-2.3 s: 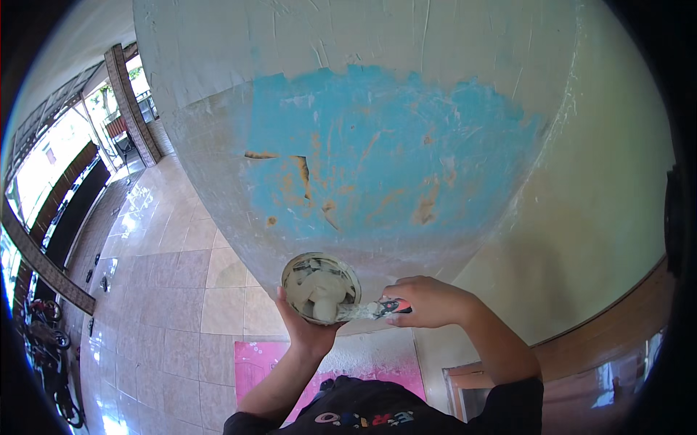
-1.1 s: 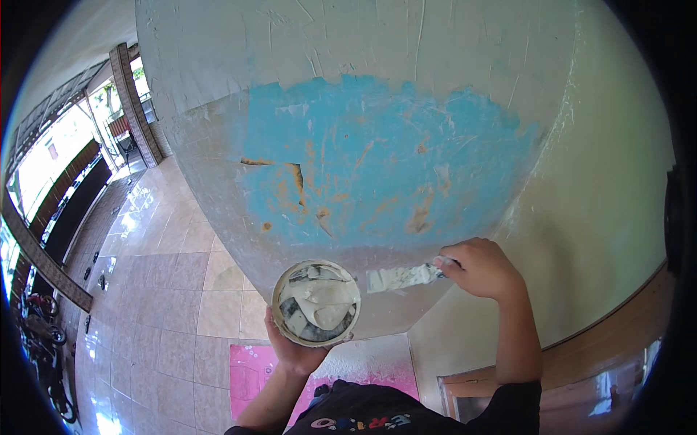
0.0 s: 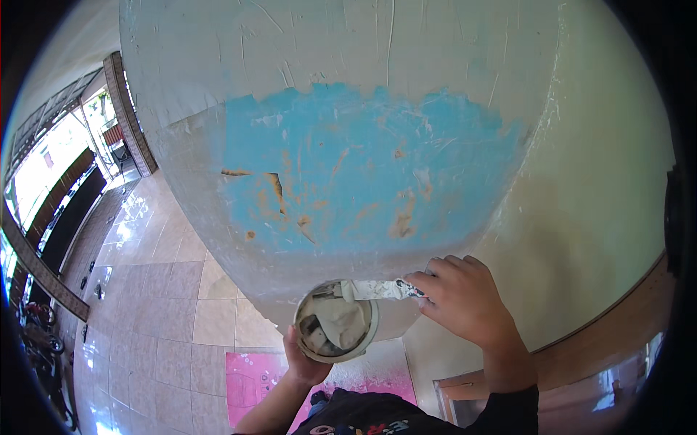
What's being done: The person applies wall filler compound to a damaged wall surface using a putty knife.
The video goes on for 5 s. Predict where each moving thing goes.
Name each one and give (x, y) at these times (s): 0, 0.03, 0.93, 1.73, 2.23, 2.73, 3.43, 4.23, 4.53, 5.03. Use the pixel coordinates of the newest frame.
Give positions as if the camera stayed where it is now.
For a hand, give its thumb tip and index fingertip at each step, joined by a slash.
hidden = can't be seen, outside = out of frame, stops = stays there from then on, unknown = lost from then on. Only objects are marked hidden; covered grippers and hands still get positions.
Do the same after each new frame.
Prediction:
round tub of wall filler: (335, 321) (339, 322) (367, 313) (328, 308) (279, 302) (258, 298) (246, 300) (268, 299) (290, 296) (319, 293)
putty knife with black and red handle: (390, 289) (388, 289) (409, 288) (374, 282) (330, 286) (303, 294) (284, 296) (348, 263) (451, 197) (530, 34)
left hand: (289, 327)/(321, 304) (291, 327)/(324, 304) (321, 316)/(362, 294) (279, 313)/(323, 288) (234, 302)/(280, 282) (217, 295)/(264, 279) (205, 304)/(240, 284) (227, 299)/(267, 286) (248, 292)/(286, 279) (278, 291)/(310, 272)
right hand: (424, 300)/(416, 281) (425, 300)/(416, 281) (427, 302)/(433, 286) (396, 298)/(401, 282) (336, 299)/(344, 281) (321, 304)/(323, 287) (299, 313)/(305, 289) (348, 289)/(364, 270) (440, 235)/(462, 214) (525, 67)/(542, 53)

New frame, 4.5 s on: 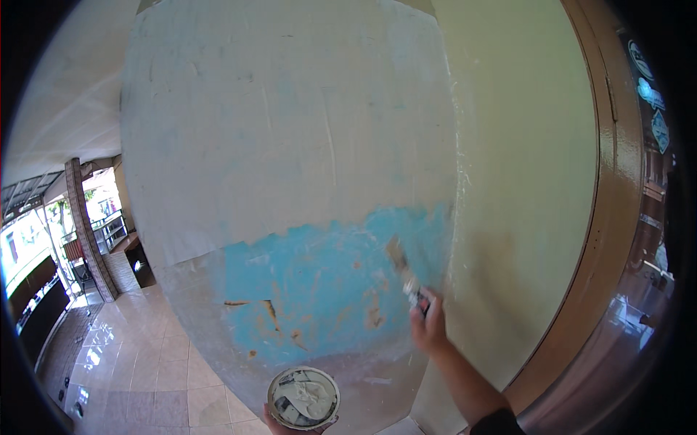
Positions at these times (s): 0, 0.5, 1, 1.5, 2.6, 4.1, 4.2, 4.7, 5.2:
round tub of wall filler: (304, 398) (328, 389) (332, 387) (324, 393) (344, 362) (326, 374) (329, 376) (326, 377) (322, 378)
putty knife with black and red handle: (408, 279) (433, 125) (446, 147) (445, 241) (392, 336) (371, 358) (367, 357) (418, 269) (415, 138)
left hand: (266, 403)/(295, 386) (293, 394)/(313, 376) (296, 394)/(319, 378) (293, 401)/(311, 381) (294, 369)/(336, 347) (294, 411)/(305, 374) (298, 411)/(308, 377) (294, 396)/(307, 369) (288, 395)/(302, 368)
right hand: (410, 310)/(421, 288) (435, 154)/(445, 136) (446, 179)/(454, 164) (443, 266)/(451, 251) (413, 345)/(407, 337) (392, 367)/(383, 362) (389, 368)/(378, 363) (435, 293)/(421, 281) (416, 167)/(426, 146)

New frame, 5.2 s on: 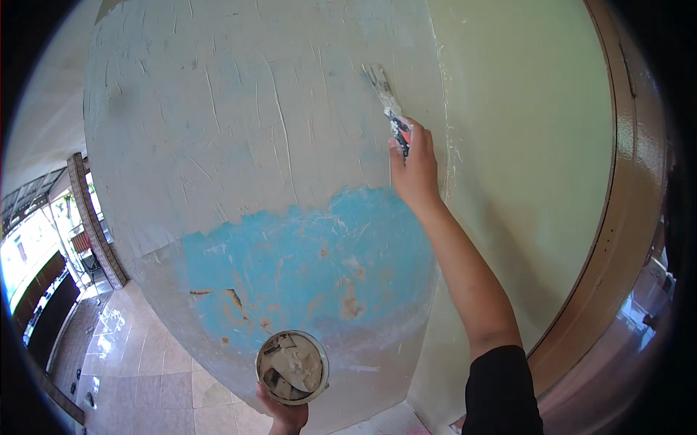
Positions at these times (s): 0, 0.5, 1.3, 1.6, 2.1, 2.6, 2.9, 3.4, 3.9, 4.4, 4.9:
round tub of wall filler: (292, 368) (289, 369) hidden hidden hidden (263, 398) (276, 391) (313, 380) (313, 368) (291, 367) (267, 381)
putty knife with black and red handle: (391, 110) (393, 101) (398, 201) (379, 149) (373, 154) (411, 328) (400, 331) (374, 349) (390, 352) (372, 389) (327, 386)
right hand: (393, 143)/(404, 120) (393, 134)/(405, 111) (393, 229)/(405, 212) (376, 185)/(390, 167) (371, 191)/(388, 169) (397, 349)/(413, 335) (395, 357)/(412, 338) (389, 360)/(394, 349) (409, 356)/(408, 342) (399, 394)/(390, 380) (358, 401)/(350, 384)

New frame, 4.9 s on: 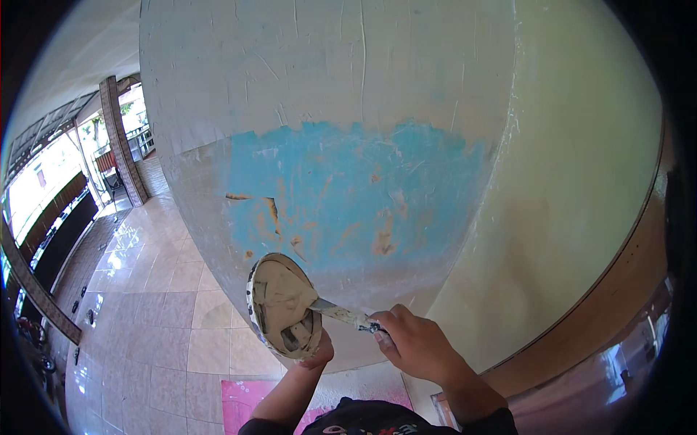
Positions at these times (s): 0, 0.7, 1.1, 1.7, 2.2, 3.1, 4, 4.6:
round tub of wall filler: (284, 306) (306, 289) (340, 303) (350, 310) (366, 322) (348, 317) (283, 313) (259, 312)
putty knife with black and red handle: (353, 318) (372, 282) (371, 286) (398, 281) (418, 287) (399, 281) (321, 298) (299, 298)
left hand: (275, 350)/(259, 314) (261, 308)/(284, 277) (293, 294)/(336, 285) (302, 302)/(346, 292) (316, 317)/(361, 304) (296, 314)/(341, 299) (238, 305)/(280, 295) (218, 305)/(261, 296)
right hand: (378, 340)/(376, 319) (399, 300)/(395, 281) (400, 301)/(392, 281) (423, 293)/(423, 277) (438, 294)/(440, 281) (415, 290)/(414, 274) (345, 294)/(342, 308) (313, 310)/(308, 308)

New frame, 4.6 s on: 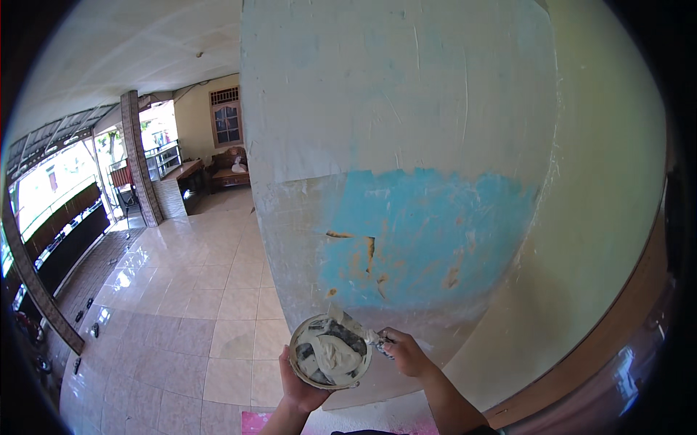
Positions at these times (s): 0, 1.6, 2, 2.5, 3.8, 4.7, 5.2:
round tub of wall filler: (330, 351) (306, 353) (315, 366) (300, 362) (300, 357) (310, 363) (315, 363)
putty knife with black and red handle: (367, 334) (350, 219) (373, 148) (446, 53) (435, 114) (437, 78) (429, 24)
left hand: (286, 347)/(329, 335) (262, 355)/(306, 334) (278, 381)/(309, 348) (252, 364)/(294, 343) (254, 353)/(299, 339) (265, 359)/(304, 347) (270, 358)/(315, 346)
right hand: (383, 345)/(375, 344) (394, 234)/(379, 224) (422, 167)/(406, 155) (456, 106)/(463, 71) (438, 152)/(449, 129) (436, 119)/(447, 99) (436, 60)/(448, 41)

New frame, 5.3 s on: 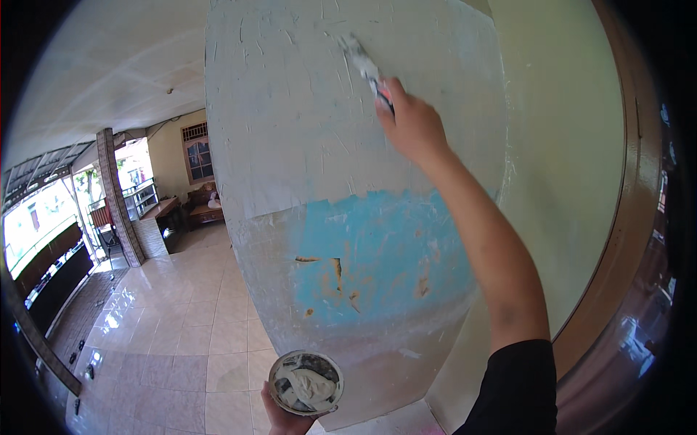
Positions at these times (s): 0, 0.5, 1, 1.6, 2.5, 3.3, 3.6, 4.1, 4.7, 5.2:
round tub of wall filler: (306, 383) (305, 383) (303, 383) (310, 382) (356, 357) (366, 342) (360, 345) (349, 354) (315, 370) (295, 380)
putty knife with black and red handle: (368, 72) (385, 75) (429, 191) (391, 178) (419, 300) (444, 319) (427, 323) (401, 326) (384, 272) (300, 218)
right hand: (380, 106)/(387, 86) (394, 106)/(402, 88) (435, 228)/(441, 204) (394, 213)/(400, 191) (451, 306)/(430, 302) (469, 326)/(462, 313) (452, 329)/(446, 315) (431, 334)/(424, 315) (392, 300)/(388, 282) (309, 261)/(309, 236)

